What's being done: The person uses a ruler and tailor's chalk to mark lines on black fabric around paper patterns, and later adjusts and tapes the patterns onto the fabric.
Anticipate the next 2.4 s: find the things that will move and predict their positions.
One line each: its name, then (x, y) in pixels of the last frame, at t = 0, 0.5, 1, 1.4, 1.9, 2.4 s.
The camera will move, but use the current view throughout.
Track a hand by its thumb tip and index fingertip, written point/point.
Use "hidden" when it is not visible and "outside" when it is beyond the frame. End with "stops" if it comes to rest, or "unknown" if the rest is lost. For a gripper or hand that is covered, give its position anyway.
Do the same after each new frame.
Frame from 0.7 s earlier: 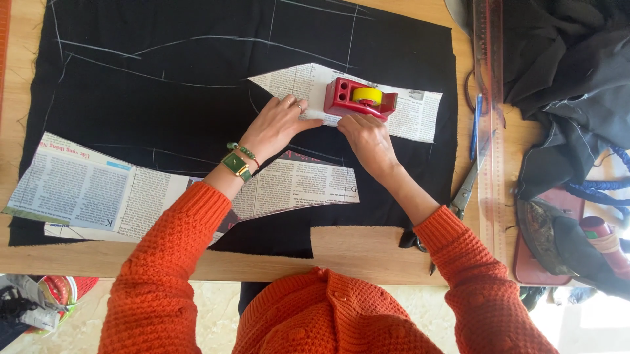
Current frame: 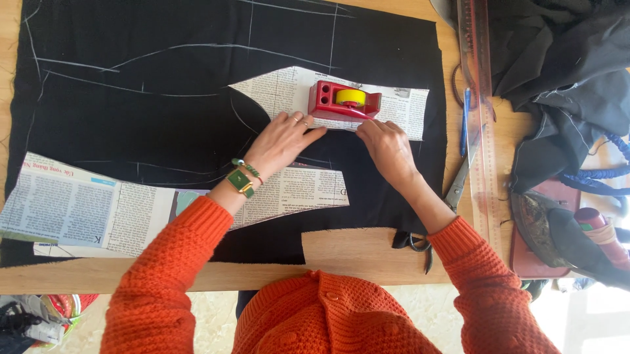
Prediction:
small piece of tailor's chalk: (357, 131) (392, 135) (393, 137) (384, 134) (417, 139) (403, 133)
left hand: (302, 135)/(322, 132) (306, 134)/(333, 128) (405, 110)/(402, 114) (394, 111)/(394, 115) (396, 111)/(397, 109) (402, 106)/(404, 108)
right hand: (358, 132)/(361, 135) (393, 135)/(398, 140) (393, 138)/(397, 140) (384, 133)/(391, 142) (418, 136)/(423, 147) (404, 131)/(413, 143)

